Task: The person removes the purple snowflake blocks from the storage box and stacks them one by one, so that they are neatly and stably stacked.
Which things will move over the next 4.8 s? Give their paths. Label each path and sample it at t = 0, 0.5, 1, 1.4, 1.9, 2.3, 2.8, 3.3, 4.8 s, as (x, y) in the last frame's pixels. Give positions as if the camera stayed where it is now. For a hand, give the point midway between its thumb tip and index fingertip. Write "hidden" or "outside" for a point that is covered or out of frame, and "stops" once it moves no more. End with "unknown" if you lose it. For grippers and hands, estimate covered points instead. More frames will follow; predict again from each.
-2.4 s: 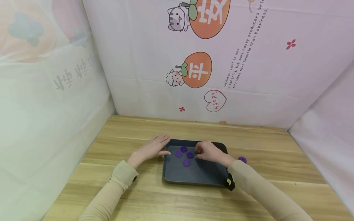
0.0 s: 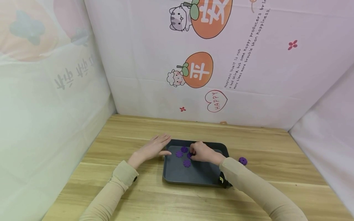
purple snowflake block: (190, 155) (190, 155) (195, 155) (200, 156) (207, 156) (212, 155) (221, 153) (229, 152) (243, 158)
right hand: (195, 156) (194, 155) (199, 154) (205, 156) (212, 156) (217, 156) (226, 154) (234, 154) (249, 160)

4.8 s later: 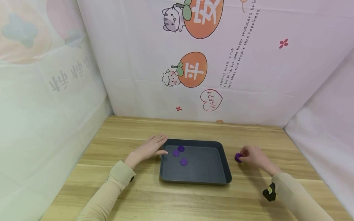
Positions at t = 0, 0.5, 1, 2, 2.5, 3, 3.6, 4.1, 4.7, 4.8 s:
right hand: (244, 157) (244, 158) (244, 159) (237, 154) (230, 153) (225, 154) (221, 155) (214, 155) (207, 155) (205, 156)

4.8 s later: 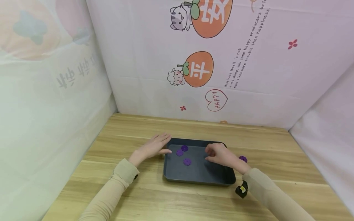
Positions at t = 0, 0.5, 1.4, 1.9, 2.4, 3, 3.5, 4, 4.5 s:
right hand: (210, 156) (204, 157) (196, 160) (193, 160) (191, 161) stops

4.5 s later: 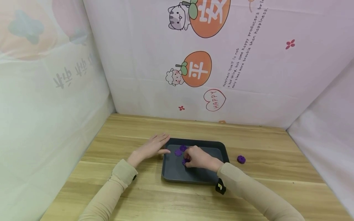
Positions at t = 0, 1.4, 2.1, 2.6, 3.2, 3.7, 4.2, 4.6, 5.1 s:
purple snowflake block: (185, 161) (204, 157) (217, 153) (226, 151) (236, 152) (239, 154) (242, 155) stops
right hand: (189, 162) (207, 158) (221, 154) (230, 153) (239, 155) (243, 157) (246, 157) stops

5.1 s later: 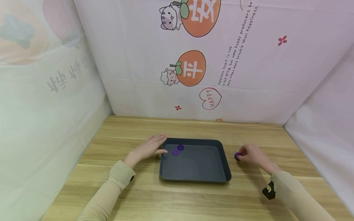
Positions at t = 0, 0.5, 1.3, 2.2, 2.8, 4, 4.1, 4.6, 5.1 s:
right hand: (242, 156) (242, 154) (228, 147) (209, 146) (198, 147) (186, 149) stops

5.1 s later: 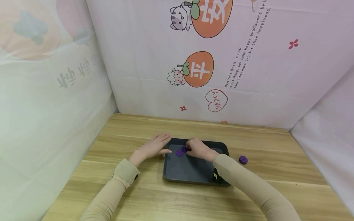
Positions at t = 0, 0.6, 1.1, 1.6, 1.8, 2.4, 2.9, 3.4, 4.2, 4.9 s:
purple snowflake block: (185, 149) (184, 150) (184, 149) (184, 149) (184, 149) (184, 149) (185, 150) (188, 150) (202, 151) (215, 149)
right hand: (190, 151) (189, 151) (190, 151) (190, 152) (190, 152) (191, 153) (191, 153) (194, 151) (207, 151) (222, 151)

